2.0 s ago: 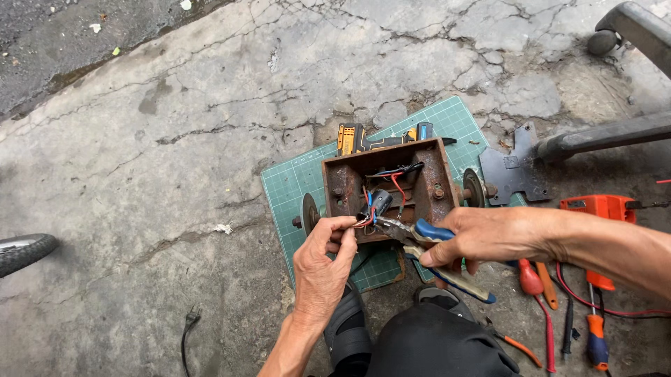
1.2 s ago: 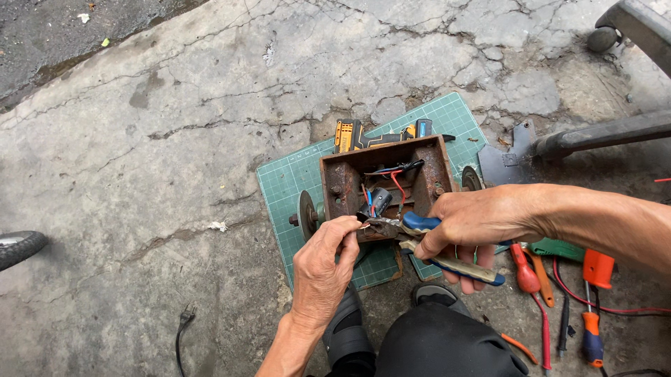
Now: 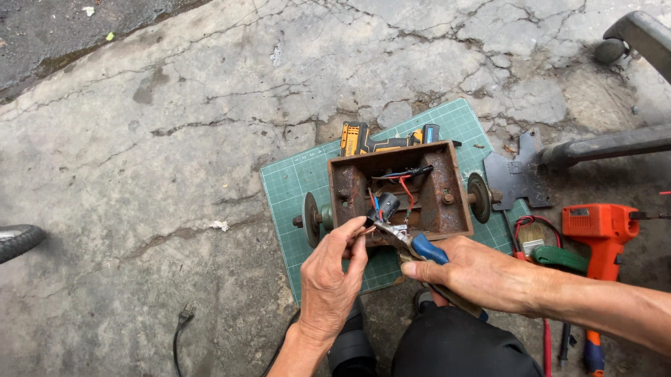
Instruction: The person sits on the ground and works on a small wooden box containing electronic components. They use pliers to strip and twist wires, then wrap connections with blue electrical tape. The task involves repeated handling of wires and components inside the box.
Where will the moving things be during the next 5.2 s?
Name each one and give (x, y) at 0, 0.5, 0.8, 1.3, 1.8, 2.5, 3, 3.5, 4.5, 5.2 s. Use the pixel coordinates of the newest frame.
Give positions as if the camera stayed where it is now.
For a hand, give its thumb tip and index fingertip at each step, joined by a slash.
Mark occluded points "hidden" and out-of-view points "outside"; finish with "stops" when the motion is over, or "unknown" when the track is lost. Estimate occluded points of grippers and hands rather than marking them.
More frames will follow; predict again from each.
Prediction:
blue-handled pliers: (417, 249) (428, 258) (510, 307) (516, 333) (502, 341) hidden hidden hidden hidden (539, 354)
left hand: (359, 241)/(362, 220) (362, 233)/(359, 221) (357, 229)/(360, 223) (364, 229)/(364, 217) (371, 223)/(371, 213) (364, 229)/(364, 217) (364, 216)/(366, 208) (349, 215)/(338, 188) (350, 215)/(352, 206) (350, 215)/(356, 204)
right hand: (402, 267)/(431, 280) (433, 283)/(449, 289) (497, 322)/(517, 336) (505, 345)/(516, 356) (507, 356)/(516, 351) (388, 215)/(377, 207) (383, 207)/(381, 214) (377, 200)/(380, 202) (385, 198)/(385, 203) (389, 202)/(385, 205)

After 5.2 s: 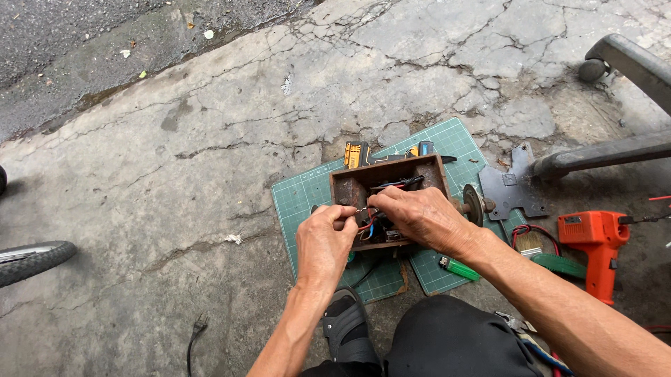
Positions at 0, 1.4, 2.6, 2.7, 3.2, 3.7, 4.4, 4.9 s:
left hand: (352, 221)/(357, 211) (356, 218)/(344, 195) (357, 166)/(408, 108) (358, 162)/(392, 127) (354, 240)/(352, 228) (357, 232)/(360, 229) (363, 221)/(367, 234) (362, 238)/(362, 227)
right hand: (385, 207)/(381, 210) (384, 205)/(389, 206) (623, 314)/(604, 187) (492, 267)/(466, 190) (414, 210)/(410, 214) (415, 199)/(410, 194) (406, 215)/(403, 199) (424, 198)/(414, 193)

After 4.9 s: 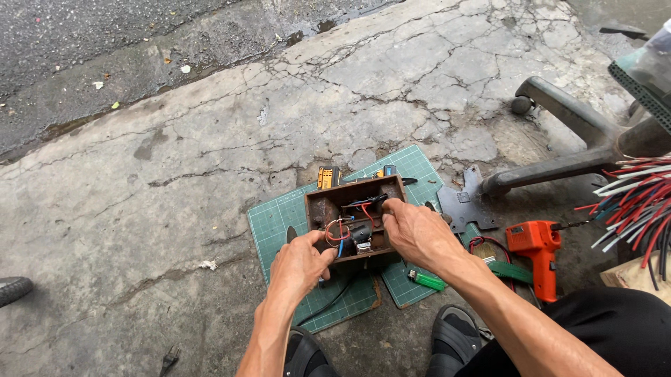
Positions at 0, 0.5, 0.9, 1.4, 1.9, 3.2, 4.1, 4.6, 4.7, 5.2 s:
left hand: (337, 254)/(336, 244) (327, 236)/(318, 222) (323, 233)/(327, 224) (322, 234)/(326, 226) (321, 233)/(326, 227) (325, 237)/(324, 229) (327, 243)/(321, 230) (331, 249)/(323, 232) (331, 252)/(324, 236) (331, 256)/(330, 247)
right hand: (389, 215)/(382, 211) (420, 226)/(420, 219) (423, 226)/(419, 216) (416, 228)/(411, 218) (414, 230)/(410, 220) (345, 226)/(354, 227) (347, 227)/(346, 224) (345, 220)/(338, 219) (344, 220)/(337, 217) (340, 224)/(336, 219)

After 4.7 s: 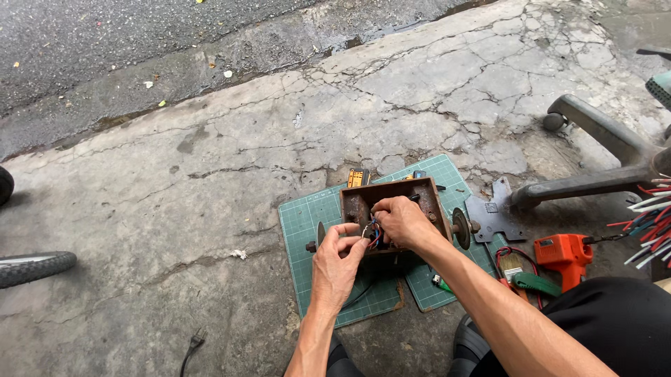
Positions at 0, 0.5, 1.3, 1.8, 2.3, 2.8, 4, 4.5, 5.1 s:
left hand: (365, 243)/(359, 228) (364, 247)/(364, 239) (356, 241)/(355, 233) (350, 225)/(350, 218) (351, 230)/(355, 223) (346, 239)/(353, 226) (371, 232)/(366, 220) (363, 223)/(360, 222) (372, 216)/(370, 226)
right hand: (376, 217)/(368, 215) (373, 220)/(368, 216) (372, 222)/(370, 223) (375, 220)/(378, 222) (384, 225)/(369, 218) (383, 230)/(364, 225) (381, 223)/(370, 217) (376, 223)/(373, 224) (380, 218)/(380, 222)

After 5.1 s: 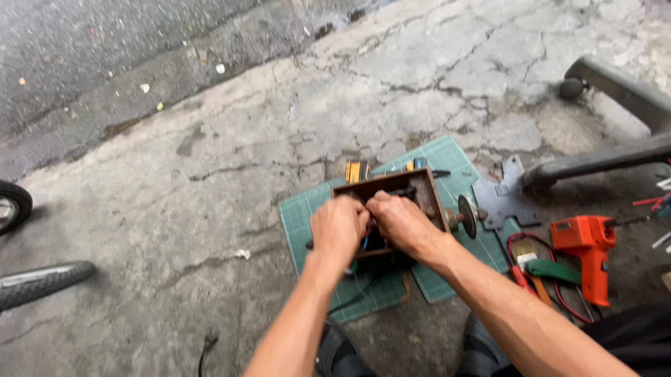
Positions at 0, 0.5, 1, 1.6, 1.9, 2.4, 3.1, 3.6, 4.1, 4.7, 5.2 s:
left hand: (367, 214)/(366, 224) (369, 220)/(368, 218) (367, 219)/(362, 219) (361, 217)/(362, 217) (356, 231)/(354, 226) (354, 229)/(356, 223) (359, 227)/(361, 228) (361, 228)/(363, 222) (360, 229)/(361, 224) (361, 232)/(362, 226) (356, 229)/(361, 219)
right hand: (377, 215)/(377, 218) (377, 215)/(378, 220) (383, 212)/(383, 216) (384, 209)/(385, 213) (385, 212)/(386, 214) (377, 222)/(364, 214) (371, 220)/(366, 222) (371, 219)/(369, 221) (370, 220)/(369, 224) (367, 222)/(370, 223) (383, 223)/(375, 219)

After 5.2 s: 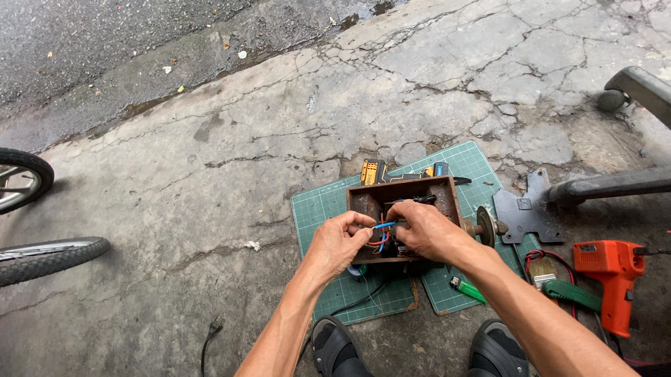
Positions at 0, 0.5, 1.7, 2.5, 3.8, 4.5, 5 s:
left hand: (370, 235)/(376, 224) (376, 234)/(378, 235) (389, 220)/(384, 226) (392, 217)/(382, 223) (382, 221)/(384, 230) (369, 237)/(368, 225) (369, 231)/(376, 223)
right hand: (398, 230)/(390, 224) (394, 228)/(390, 228) (392, 215)/(393, 221) (391, 217)/(396, 222) (391, 216)/(393, 222) (393, 217)/(393, 218) (385, 229)/(379, 222)

